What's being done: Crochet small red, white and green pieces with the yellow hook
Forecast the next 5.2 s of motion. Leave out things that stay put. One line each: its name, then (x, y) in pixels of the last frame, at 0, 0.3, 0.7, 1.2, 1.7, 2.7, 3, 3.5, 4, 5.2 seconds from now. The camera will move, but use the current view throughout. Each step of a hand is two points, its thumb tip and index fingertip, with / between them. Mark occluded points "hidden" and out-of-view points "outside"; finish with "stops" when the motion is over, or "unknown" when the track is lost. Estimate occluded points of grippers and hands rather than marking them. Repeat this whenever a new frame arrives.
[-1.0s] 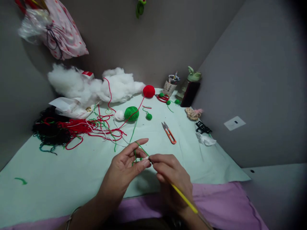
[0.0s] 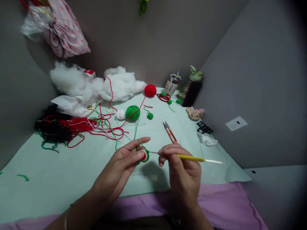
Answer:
yellow crochet hook: (189, 158) (183, 153) (189, 161) (193, 168) (182, 179) (186, 153) (192, 163) (179, 187) (161, 193) (179, 156)
small red, white and green crochet piece: (144, 155) (151, 159) (146, 159) (146, 157) (149, 162) (151, 169) (148, 164) (146, 161) hidden (150, 162)
left hand: (148, 152)/(150, 140) (151, 155)/(152, 143) (150, 155)/(149, 143) (150, 152)/(150, 139) (150, 153)/(151, 142) (153, 165)/(151, 147) (148, 160)/(149, 145) (147, 152)/(147, 138) (152, 155)/(150, 140) (154, 160)/(152, 147)
right hand: (168, 154)/(161, 154) (167, 152)/(160, 153) (169, 159)/(159, 159) (169, 162)/(160, 159) (160, 163)/(154, 157) (177, 154)/(168, 159) (173, 163)/(162, 164) (157, 167)/(149, 160) (152, 167)/(146, 158) (165, 153)/(158, 155)

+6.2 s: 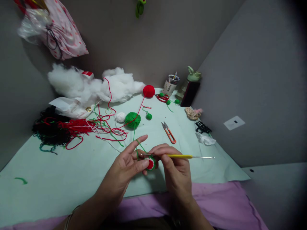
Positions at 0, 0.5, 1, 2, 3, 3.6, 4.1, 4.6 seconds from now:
yellow crochet hook: (178, 156) (183, 158) (189, 164) (187, 163) (176, 196) (179, 163) (178, 154) (175, 154)
small red, white and green crochet piece: (151, 164) (146, 163) (144, 160) (143, 160) (144, 159) (149, 162) stops
left hand: (152, 158)/(146, 137) (148, 156)/(146, 140) (147, 153)/(147, 139) (149, 154)/(150, 144) (148, 157)/(146, 142) (151, 157)/(150, 143) stops
right hand: (162, 154)/(155, 155) (168, 158)/(158, 158) (168, 160)/(159, 160) (168, 159)/(161, 156) (153, 171)/(145, 165) (158, 157)/(151, 155) (163, 152)/(156, 153) (159, 152)/(152, 152)

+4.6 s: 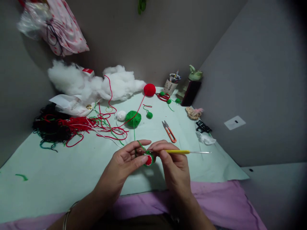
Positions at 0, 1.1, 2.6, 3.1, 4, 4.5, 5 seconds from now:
yellow crochet hook: (176, 152) (183, 154) (177, 160) (181, 164) (182, 164) (155, 200) (174, 160)
small red, white and green crochet piece: (150, 159) (144, 159) (143, 163) (149, 167) (142, 167) (144, 163) (146, 160)
left hand: (150, 154)/(149, 143) (149, 151)/(146, 151) (146, 154)/(145, 146) (148, 161)/(148, 141) (142, 156)/(143, 141) (145, 158)/(145, 141) (145, 156)/(143, 138)
right hand: (160, 150)/(153, 151) (165, 150)/(158, 150) (159, 157)/(151, 157) (160, 160)/(155, 161) (164, 162)/(154, 165) (146, 169)/(136, 166) (157, 157)/(152, 158)

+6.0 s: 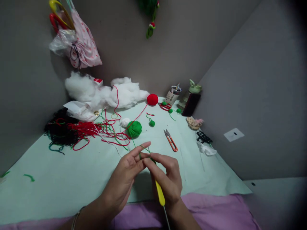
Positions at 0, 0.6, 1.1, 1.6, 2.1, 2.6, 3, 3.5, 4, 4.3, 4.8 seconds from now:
yellow crochet hook: (160, 190) (179, 165) (180, 164) (185, 165) (185, 173) (180, 159) (184, 166) (182, 182) (168, 202) (185, 165) (176, 170)
small red, white and green crochet piece: (149, 166) (150, 167) (150, 167) (146, 167) (147, 167) (150, 168) (148, 168) (143, 162) (147, 167) (144, 163) (149, 170)
left hand: (152, 155)/(151, 143) (150, 162)/(150, 148) (152, 161)/(151, 152) (148, 157)/(146, 156) (150, 159)/(146, 158) (151, 162)/(150, 153) (148, 163)/(148, 151) (144, 161)/(145, 149) (150, 159)/(150, 146) (147, 157)/(146, 143) (151, 163)/(148, 141)
right hand: (151, 168)/(145, 162) (161, 161)/(155, 161) (163, 159)/(158, 158) (166, 161)/(162, 160) (164, 165)/(159, 163) (165, 159)/(161, 159) (167, 164)/(160, 164) (159, 172)/(151, 170) (151, 176)/(148, 169) (169, 163)/(163, 163) (158, 165)/(151, 165)

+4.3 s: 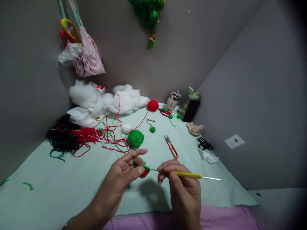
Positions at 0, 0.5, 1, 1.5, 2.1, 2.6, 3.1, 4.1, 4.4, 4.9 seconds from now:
yellow crochet hook: (186, 174) (177, 180) (178, 162) (156, 206) (183, 178) (174, 194) (185, 175) (182, 176) (174, 186) (170, 179)
small red, white and green crochet piece: (145, 172) (150, 179) (145, 182) (145, 177) (144, 172) (144, 169) (140, 173) (138, 174) (142, 176) (141, 178)
left hand: (147, 166)/(147, 151) (152, 171)/(148, 148) (151, 176)/(153, 154) (150, 165)/(147, 148) (149, 165)/(149, 151) (148, 167)/(143, 148) (146, 164)/(145, 148) (146, 162)/(146, 149) (147, 162)/(146, 148) (148, 165)/(146, 150)
right hand: (170, 172)/(164, 172) (159, 174)/(152, 174) (169, 164)/(163, 169) (150, 180)/(146, 171) (161, 172)/(155, 169) (155, 176)/(149, 172) (165, 170)/(158, 169) (159, 169)/(152, 166) (155, 171)/(150, 166) (151, 171)/(144, 165)

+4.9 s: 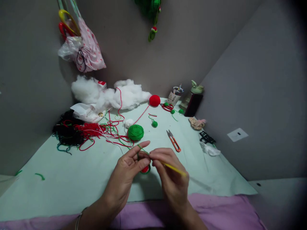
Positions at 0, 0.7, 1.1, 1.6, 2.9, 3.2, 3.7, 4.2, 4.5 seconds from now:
yellow crochet hook: (174, 169) (178, 163) (177, 171) (174, 158) (27, 136) (33, 142) (157, 159) (178, 166) (178, 163)
small red, white and green crochet piece: (145, 169) (146, 167) (147, 165) (150, 171) (53, 162) (57, 165) (136, 167) (150, 164) (155, 168)
orange thread snips: (174, 141) (174, 141) (174, 141) (174, 141) (157, 138) (120, 145) (153, 152) hidden hidden
left hand: (152, 156)/(149, 143) (151, 153)/(145, 137) (152, 154)/(146, 138) (155, 160)/(153, 147) (47, 138)/(50, 152) (50, 147)/(50, 154) (142, 156)/(140, 163) (159, 162)/(160, 154) (154, 157)/(157, 148)
right hand: (155, 161)/(148, 156) (161, 157)/(156, 155) (159, 161)/(154, 157) (161, 155)/(156, 154) (158, 141)/(152, 137) (117, 150)/(122, 147) (150, 170)/(153, 143) (165, 160)/(161, 156) (166, 158)/(162, 155)

